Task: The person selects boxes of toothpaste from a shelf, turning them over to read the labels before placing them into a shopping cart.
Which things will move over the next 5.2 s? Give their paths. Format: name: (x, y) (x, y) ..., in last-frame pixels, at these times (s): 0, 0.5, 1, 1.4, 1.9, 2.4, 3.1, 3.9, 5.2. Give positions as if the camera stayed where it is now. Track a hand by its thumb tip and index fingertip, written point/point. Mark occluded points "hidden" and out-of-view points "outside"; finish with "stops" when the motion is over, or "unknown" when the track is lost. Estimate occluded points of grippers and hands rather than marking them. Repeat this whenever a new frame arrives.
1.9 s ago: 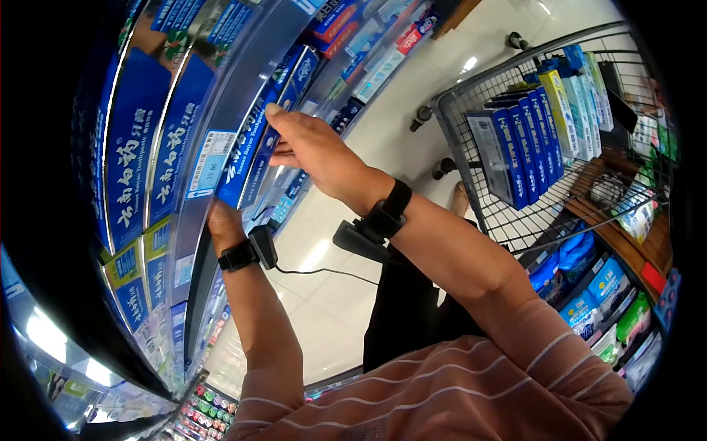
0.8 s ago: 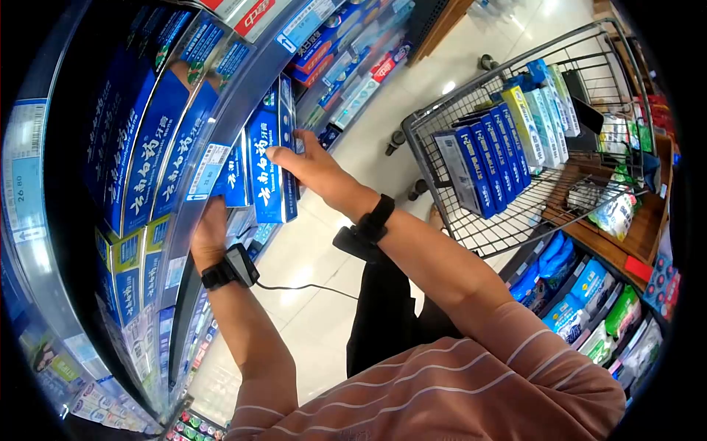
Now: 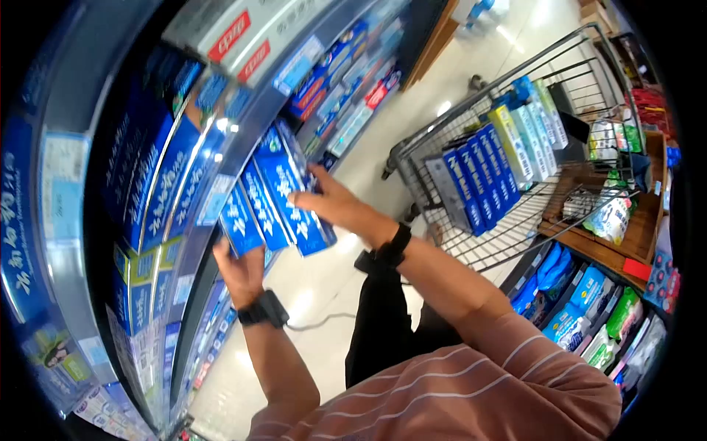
bunch of blue Yunnan Baiyao toothpaste boxes: (273, 196) (284, 203) (290, 206) (300, 215) (359, 237) (534, 172) (572, 132) (564, 131) (551, 135)
left hand: (221, 237)/(236, 212) (239, 247)/(263, 221) (268, 232)/(277, 214) (286, 239)/(294, 219) (357, 271)/(360, 247) (546, 205)/(528, 187) (583, 136)/(571, 135) (574, 149)/(560, 140) (380, 155)/(356, 149)
right hand: (291, 197)/(302, 169) (313, 217)/(321, 184) (323, 220)/(322, 187) (338, 236)/(335, 205) (408, 270)/(399, 224) (565, 215)/(547, 172) (591, 154)/(577, 142) (579, 132)/(570, 127) (577, 153)/(563, 148)

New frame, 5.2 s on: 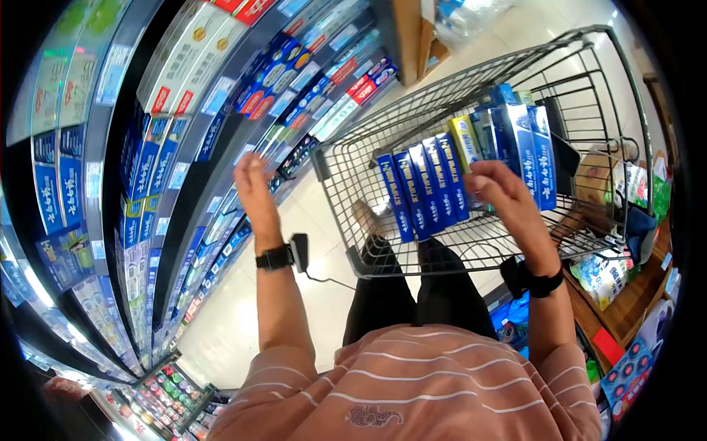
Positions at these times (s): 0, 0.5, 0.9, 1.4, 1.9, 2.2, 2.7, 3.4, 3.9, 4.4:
left hand: (255, 161)/(254, 153) (194, 170)/(184, 167) (189, 164)/(182, 160) (188, 166)/(180, 161) (203, 170)/(195, 161) (206, 172)/(201, 161) (197, 169)/(194, 163) (178, 187)/(192, 176) (197, 189)/(214, 189) (206, 182)/(205, 180)
right hand: (479, 181)/(471, 172) (294, 196)/(299, 191) (258, 184)/(262, 182) (222, 161)/(231, 154) (203, 146)/(221, 139) (197, 148)/(213, 138) (195, 154)/(214, 150) (206, 164)/(234, 149) (207, 163)/(236, 147) (204, 158)/(232, 146)

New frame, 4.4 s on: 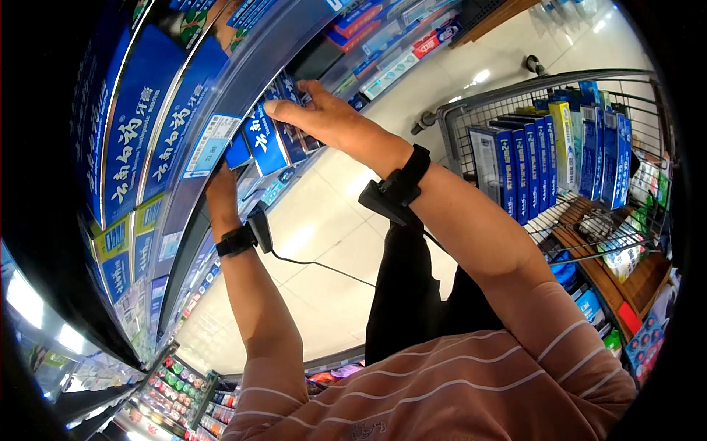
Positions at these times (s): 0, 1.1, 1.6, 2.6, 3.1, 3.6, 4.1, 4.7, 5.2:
bunch of blue Yunnan Baiyao toothpaste boxes: (271, 132) (330, 155) (470, 213) (593, 163) (585, 159) (595, 165) stops
left hand: (230, 156)/(225, 154) (275, 205)/(294, 180) (435, 287)/(416, 238) (594, 186)/(571, 174) (571, 200)/(545, 185) (496, 89)/(465, 61) (356, 12)/(337, 17) (364, 16)/(333, 12) (352, 26)/(318, 12)
right hand: (266, 108)/(298, 92) (354, 182)/(365, 138) (508, 268)/(491, 203) (618, 191)/(599, 176) (614, 203)/(613, 182) (608, 225)/(604, 204) (590, 249)/(588, 228) (553, 248)/(547, 230) (550, 246)/(544, 230)

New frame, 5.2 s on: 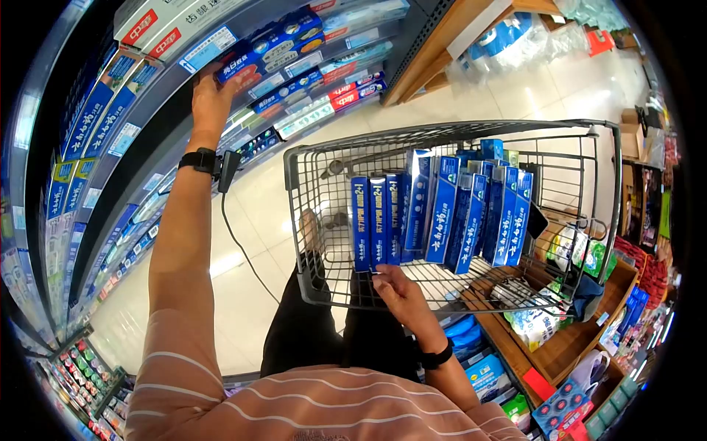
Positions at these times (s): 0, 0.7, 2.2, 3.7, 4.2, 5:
blue and red coconut toothpaste box: (268, 44) (315, 135) (290, 267) (387, 257) (411, 257) (381, 246)
left hand: (237, 76)/(220, 63) (241, 164)/(263, 157) (206, 223)/(230, 255) (293, 238)/(326, 251) (317, 240)/(347, 249) (305, 260)/(323, 249)
right hand: (377, 284)/(378, 270) (397, 259)/(395, 236) (384, 279)/(390, 214) (459, 246)/(441, 215) (475, 245)/(459, 222) (433, 237)/(414, 211)

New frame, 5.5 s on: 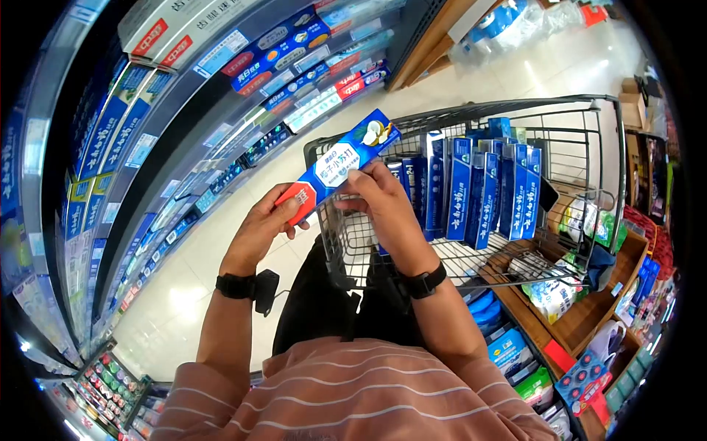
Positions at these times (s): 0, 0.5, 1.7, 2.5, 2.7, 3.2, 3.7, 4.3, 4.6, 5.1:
blue and red coconut toothpaste box: (337, 165) (314, 118) (275, 48) (258, 59) (242, 69) hidden hidden hidden hidden hidden
bunch of blue and red toothpaste boxes: (276, 51) (276, 51) (290, 49) (255, 68) (245, 74) (241, 80) (237, 85) (226, 95) (225, 99) (242, 103)
left hand: (297, 198)/(304, 190) (275, 154)/(266, 134) (196, 61)/(196, 57) (183, 72)/(186, 67) (181, 80)/(184, 75) (179, 78)/(183, 72) (174, 86)/(181, 79) (175, 110)/(186, 99) (183, 116)/(186, 105) (200, 93)/(218, 92)
right hand: (356, 172)/(346, 171) (320, 129)/(314, 124) (262, 58)/(288, 61) (245, 48)/(269, 49) (237, 48)/(261, 47) (232, 52)/(255, 40) (224, 54)/(239, 46) (228, 94)/(264, 75) (232, 80)/(278, 68) (235, 90)/(279, 72)

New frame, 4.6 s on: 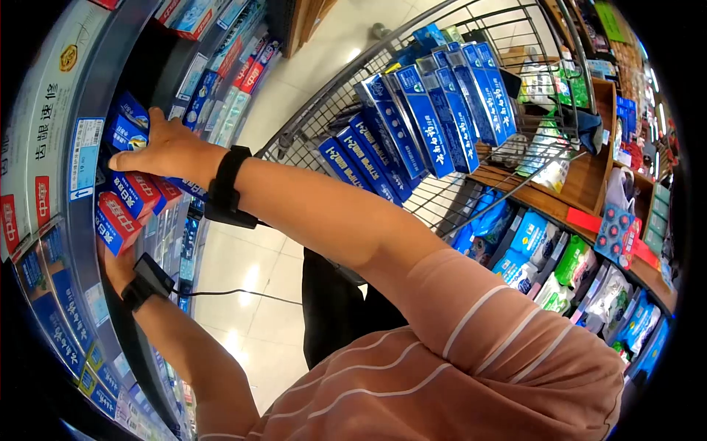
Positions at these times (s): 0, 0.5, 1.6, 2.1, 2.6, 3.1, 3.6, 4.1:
bunch of blue and red toothpaste boxes: (133, 182) (144, 182) (188, 234) (336, 218) (407, 178) (415, 166) (414, 168) (423, 165)
left hand: (109, 224)/(105, 210) (100, 208)/(118, 187) (165, 282)/(171, 244) (328, 274)/(279, 235) (398, 204)/(370, 183) (416, 187)/(382, 173) (415, 188)/(380, 178) (411, 186)/(376, 177)
right hand: (119, 170)/(160, 115) (129, 178)/(164, 118) (206, 237)/(225, 163) (371, 236)/(360, 151) (432, 186)/(423, 147) (441, 156)/(445, 141) (440, 154)/(447, 140) (458, 161)/(468, 147)

